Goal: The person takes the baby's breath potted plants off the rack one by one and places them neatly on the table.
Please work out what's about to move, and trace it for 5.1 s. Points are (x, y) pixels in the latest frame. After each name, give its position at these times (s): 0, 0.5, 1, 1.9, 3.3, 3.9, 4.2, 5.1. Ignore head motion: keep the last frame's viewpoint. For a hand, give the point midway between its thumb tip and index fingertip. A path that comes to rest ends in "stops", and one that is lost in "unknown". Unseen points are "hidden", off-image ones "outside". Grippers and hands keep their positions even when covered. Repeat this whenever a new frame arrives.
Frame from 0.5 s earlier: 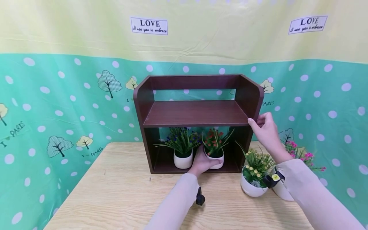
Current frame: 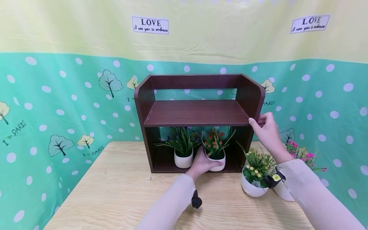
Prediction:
orange-red flower plant in white pot: (215, 152) (216, 156) (217, 165) (219, 176) stops
left hand: (216, 153) (214, 158) (215, 166) (216, 178) (208, 174) (189, 163) (179, 160) (179, 153)

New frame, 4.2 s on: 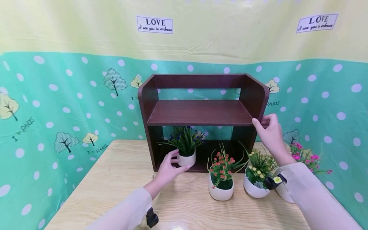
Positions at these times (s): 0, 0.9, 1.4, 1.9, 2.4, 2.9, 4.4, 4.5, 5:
blue-purple flower plant in white pot: (186, 148) (186, 148) (186, 148) (186, 147) (186, 149) (184, 152) (178, 171) stops
left hand: (181, 159) (182, 153) (187, 152) (187, 152) (186, 151) (184, 156) (177, 179) stops

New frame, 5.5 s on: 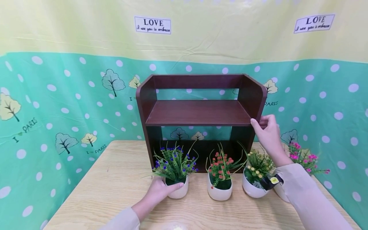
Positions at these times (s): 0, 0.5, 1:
left hand: (175, 176) (163, 162) (157, 150)

